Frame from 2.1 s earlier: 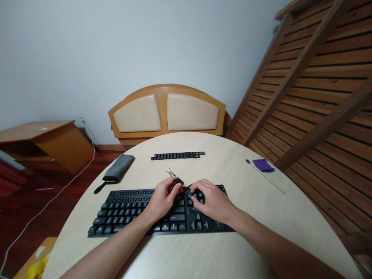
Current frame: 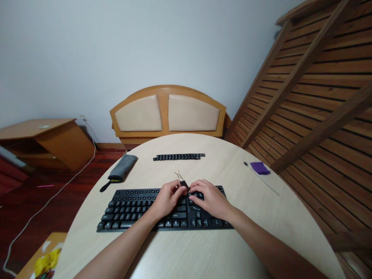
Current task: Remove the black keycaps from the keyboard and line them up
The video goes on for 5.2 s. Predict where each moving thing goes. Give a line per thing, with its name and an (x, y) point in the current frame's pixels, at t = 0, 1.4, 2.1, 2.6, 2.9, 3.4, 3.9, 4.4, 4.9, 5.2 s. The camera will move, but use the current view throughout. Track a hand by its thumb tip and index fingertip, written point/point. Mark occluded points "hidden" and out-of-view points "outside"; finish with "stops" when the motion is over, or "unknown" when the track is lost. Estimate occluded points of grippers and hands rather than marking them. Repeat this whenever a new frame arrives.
right hand: (190, 197)/(190, 195) (205, 166)/(204, 164) (204, 159)/(203, 157) (204, 159)/(202, 157) (203, 159)/(202, 157) (205, 159)/(204, 156) (209, 190)/(204, 184) (207, 192)/(202, 191) (205, 192)/(202, 192) (204, 193)/(199, 192)

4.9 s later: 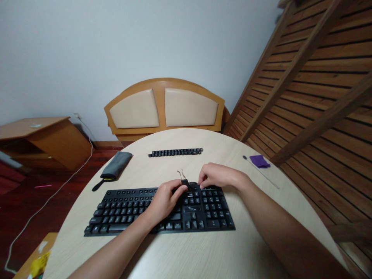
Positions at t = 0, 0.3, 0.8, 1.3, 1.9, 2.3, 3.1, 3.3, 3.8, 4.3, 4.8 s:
black wire keycap puller: (185, 183) (185, 185) (186, 186) (181, 181) (172, 174) (173, 176) (175, 177) (175, 177) (176, 177) (181, 182) (182, 183)
black keycap: hidden hidden hidden hidden (183, 186) (184, 168) (205, 152) stops
left hand: (187, 186)/(186, 195) (187, 189)/(187, 196) (188, 190)/(190, 194) (184, 184)/(184, 191) (176, 176)/(176, 185) (178, 178)/(179, 184) (180, 179)/(180, 186) (180, 179)/(181, 186) (180, 180)/(181, 187) (185, 185)/(188, 192) (185, 186)/(188, 192)
right hand: (202, 188)/(199, 188) (201, 190)/(196, 188) (194, 197)/(192, 193) (193, 195)/(190, 191) (186, 189)/(180, 187) (186, 171)/(183, 168) (207, 154)/(205, 152) (207, 153)/(204, 151) (206, 154)/(203, 151) (199, 168)/(198, 168) (209, 189)/(202, 187)

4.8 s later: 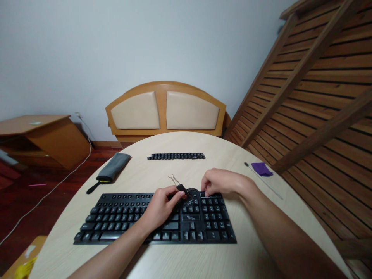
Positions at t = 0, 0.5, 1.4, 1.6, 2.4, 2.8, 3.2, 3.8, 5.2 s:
black wire keycap puller: (181, 188) (181, 187) (180, 187) (179, 185) (169, 179) (163, 180) (167, 181) (169, 182) (171, 183)
black keyboard: (159, 216) (151, 218) stops
black keycap: hidden hidden hidden hidden hidden hidden (194, 156) (213, 155) (207, 156)
left hand: (184, 192)/(187, 199) (183, 191)/(185, 199) (184, 192)/(183, 201) (181, 189)/(182, 197) (174, 182)/(171, 190) (170, 179)/(170, 184) (175, 180)/(174, 184) (177, 183)/(177, 186) (178, 184)/(178, 187)
right hand: (209, 196)/(202, 194) (201, 195)/(195, 194) (189, 205)/(189, 200) (189, 204)/(186, 197) (179, 192)/(179, 192) (177, 184)/(178, 184) (194, 155)/(194, 157) (213, 157)/(211, 155) (207, 159)/(205, 156)

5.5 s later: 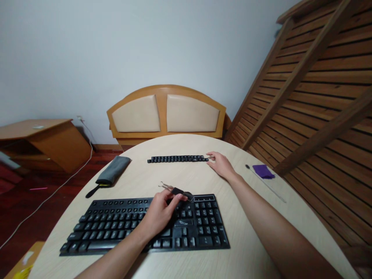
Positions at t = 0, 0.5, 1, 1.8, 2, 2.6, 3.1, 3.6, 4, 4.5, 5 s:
black wire keycap puller: (177, 192) (179, 194) (177, 193) (182, 194) (185, 198) (184, 197) (179, 190) (171, 184) (168, 184) (161, 182) (164, 184)
black keyboard: (150, 222) (150, 222) (142, 224) stops
black keycap: hidden hidden hidden hidden hidden hidden hidden (182, 196) (186, 184) (191, 170) (196, 156)
left hand: (182, 194)/(186, 199) (184, 197)/(188, 201) (183, 195)/(184, 200) (185, 198)/(188, 204) (188, 202)/(191, 207) (185, 201)/(185, 208) (182, 194)/(182, 203) (176, 189)/(177, 195) (173, 186)/(172, 194) (168, 181)/(169, 187) (172, 183)/(173, 187)
right hand: (208, 162)/(206, 155) (205, 197)/(202, 196) (198, 199)/(195, 198) (197, 204)/(191, 204) (196, 208)/(194, 208) (192, 209)/(192, 206) (190, 206)/(191, 206) (187, 200)/(182, 195) (180, 197)/(179, 197) (173, 189)/(174, 188) (198, 152)/(198, 153)

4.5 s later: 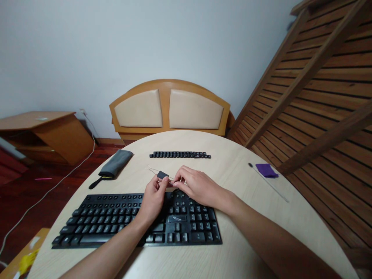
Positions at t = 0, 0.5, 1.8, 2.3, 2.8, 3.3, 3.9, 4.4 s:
black wire keycap puller: (163, 176) (166, 179) (171, 182) (178, 188) (179, 190) (180, 191) (186, 196) (186, 191)
black keycap: (195, 165) (200, 151) (214, 155) stops
left hand: (170, 176)/(171, 182) (174, 178)/(175, 182) (179, 182)/(179, 187) (184, 190)/(187, 194) (184, 190)/(187, 196) (184, 193)/(185, 197) (190, 201)/(189, 205) (188, 195)/(186, 202)
right hand: (175, 184)/(176, 183) (201, 148)/(201, 149) (214, 158)/(212, 155) (215, 158)/(212, 152) (204, 195)/(199, 193) (198, 196)/(194, 194) (198, 195)/(193, 194) (197, 204)/(194, 202)

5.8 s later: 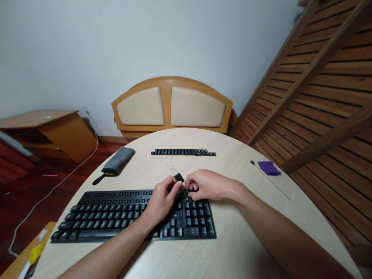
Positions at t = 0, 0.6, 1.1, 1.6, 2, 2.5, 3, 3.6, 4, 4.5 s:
black wire keycap puller: (179, 178) (172, 174) (166, 172) (163, 172) (168, 174) (169, 175) (173, 178) (175, 179) (183, 186) (184, 188)
black keycap: (187, 191) hidden hidden (177, 174) (202, 150) (223, 151) (219, 153) stops
left hand: (182, 182)/(181, 191) (176, 177)/(174, 185) (172, 174)/(172, 179) (171, 172)/(171, 176) (175, 173)/(175, 179) (178, 175)/(176, 180) (181, 179)/(180, 184) (182, 180)/(182, 186) (188, 188)/(191, 193) (188, 191)/(191, 195)
right hand: (193, 195)/(188, 192) (184, 187)/(180, 189) (178, 182)/(180, 183) (178, 171)/(179, 175) (201, 146)/(201, 150) (224, 153)/(221, 150) (221, 156)/(217, 153) (220, 156)/(216, 153) (220, 156)/(217, 152) (207, 176)/(204, 176)

